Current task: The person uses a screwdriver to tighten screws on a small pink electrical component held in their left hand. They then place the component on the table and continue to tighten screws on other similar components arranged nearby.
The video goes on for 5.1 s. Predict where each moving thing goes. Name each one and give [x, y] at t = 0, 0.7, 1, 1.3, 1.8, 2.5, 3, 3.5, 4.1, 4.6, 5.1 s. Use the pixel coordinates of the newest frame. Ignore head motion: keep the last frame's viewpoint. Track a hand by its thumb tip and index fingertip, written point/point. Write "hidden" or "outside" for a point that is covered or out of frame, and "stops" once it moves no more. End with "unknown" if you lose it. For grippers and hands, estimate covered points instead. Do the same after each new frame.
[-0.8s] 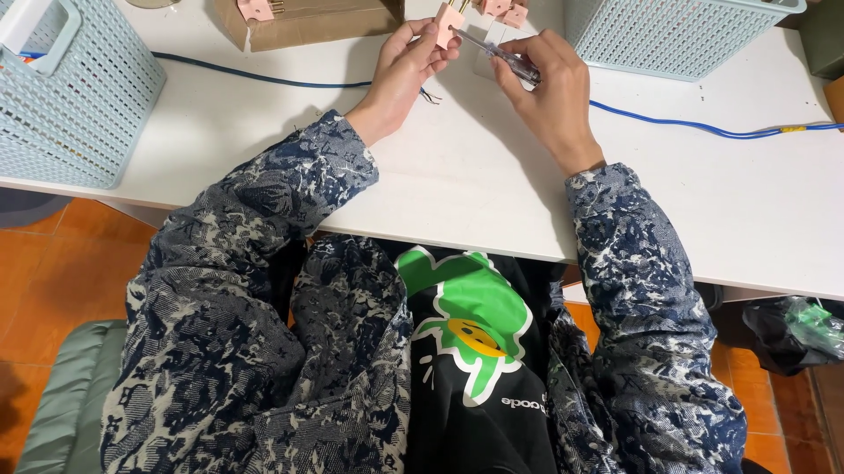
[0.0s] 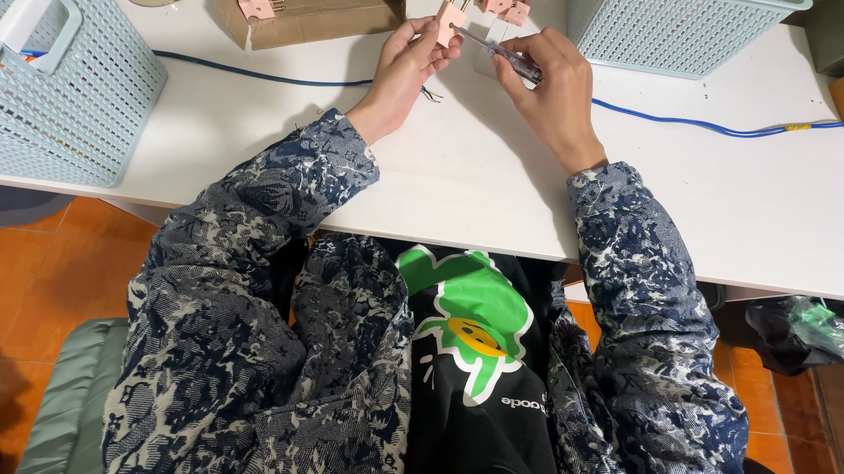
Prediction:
left hand: [435, 25]/[441, 28] [434, 24]/[442, 28] [434, 25]/[441, 28] [436, 26]/[442, 28] [444, 29]/[440, 30] stops

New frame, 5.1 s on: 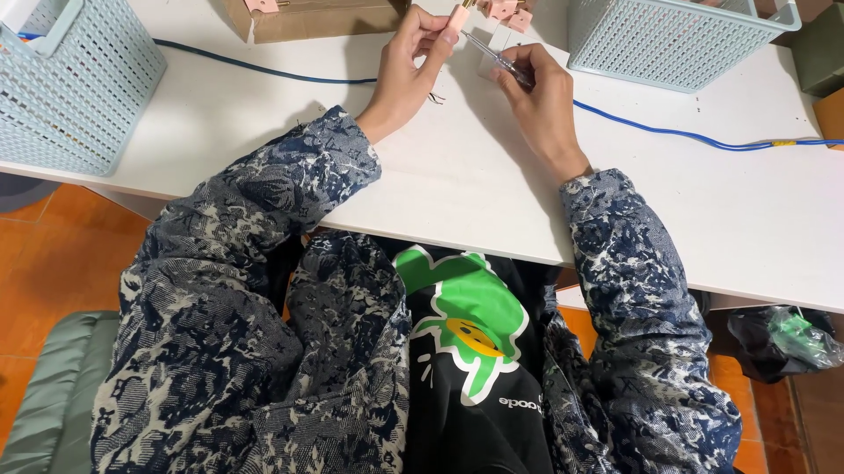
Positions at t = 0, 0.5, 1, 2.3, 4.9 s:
left hand: [450, 34]/[446, 37] [444, 35]/[441, 35] [430, 16]/[442, 19] [441, 24]/[444, 33] [394, 56]/[377, 38]
right hand: [494, 71]/[504, 62] [492, 67]/[479, 86] [505, 61]/[511, 41] [498, 63]/[486, 74] unknown

